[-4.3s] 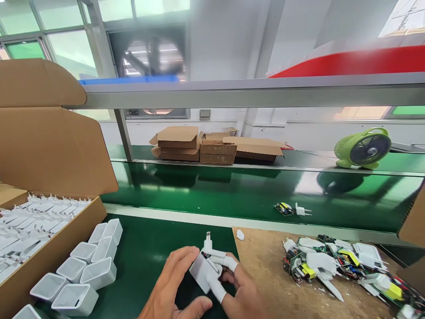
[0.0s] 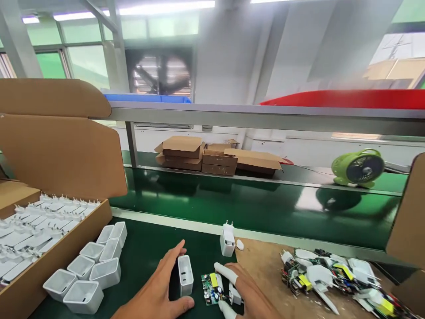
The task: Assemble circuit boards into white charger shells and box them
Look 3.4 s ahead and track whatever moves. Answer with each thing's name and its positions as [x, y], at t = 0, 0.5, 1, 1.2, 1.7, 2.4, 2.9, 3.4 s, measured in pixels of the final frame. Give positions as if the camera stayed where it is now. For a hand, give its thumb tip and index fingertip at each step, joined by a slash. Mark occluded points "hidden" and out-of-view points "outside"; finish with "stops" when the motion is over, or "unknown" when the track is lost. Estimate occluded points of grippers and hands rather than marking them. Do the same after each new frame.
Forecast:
white charger shell: [185, 275] [185, 275] [195, 286] [196, 286] [198, 286] [197, 286] [199, 288] [196, 281]
circuit board with white plug cap: [216, 289] [223, 278] [212, 293] [211, 292] [211, 292] [209, 290] [208, 291] [196, 276]
left hand: [185, 299]/[182, 242] [189, 316]/[179, 244] [187, 299]/[196, 264] [186, 298]/[196, 265] [189, 298]/[199, 270] [184, 300]/[199, 270] [188, 302]/[201, 272] [188, 288]/[195, 262]
right hand: [227, 302]/[216, 266] [229, 288]/[227, 261] [223, 315]/[216, 278] [221, 306]/[215, 276] [225, 305]/[216, 278] [227, 309]/[214, 277] [226, 310]/[211, 276] [215, 291]/[207, 270]

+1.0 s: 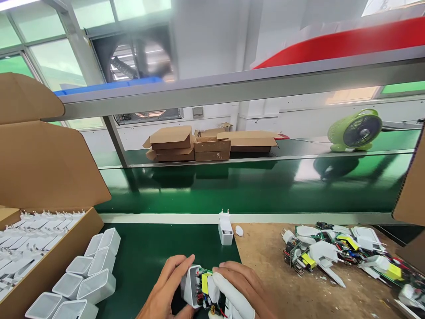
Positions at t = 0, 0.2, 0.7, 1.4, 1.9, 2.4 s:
circuit board with white plug cap: [211, 291] [210, 290] [209, 290] [208, 288] [207, 289] [193, 274]
left hand: [189, 296]/[194, 259] [188, 296]/[194, 261] [190, 296]/[197, 266] [185, 299]/[197, 266] [189, 300]/[199, 268] [187, 287]/[193, 258]
right hand: [224, 314]/[214, 274] [223, 302]/[212, 272] [226, 301]/[214, 274] [229, 304]/[212, 273] [228, 305]/[208, 273] [215, 288]/[203, 267]

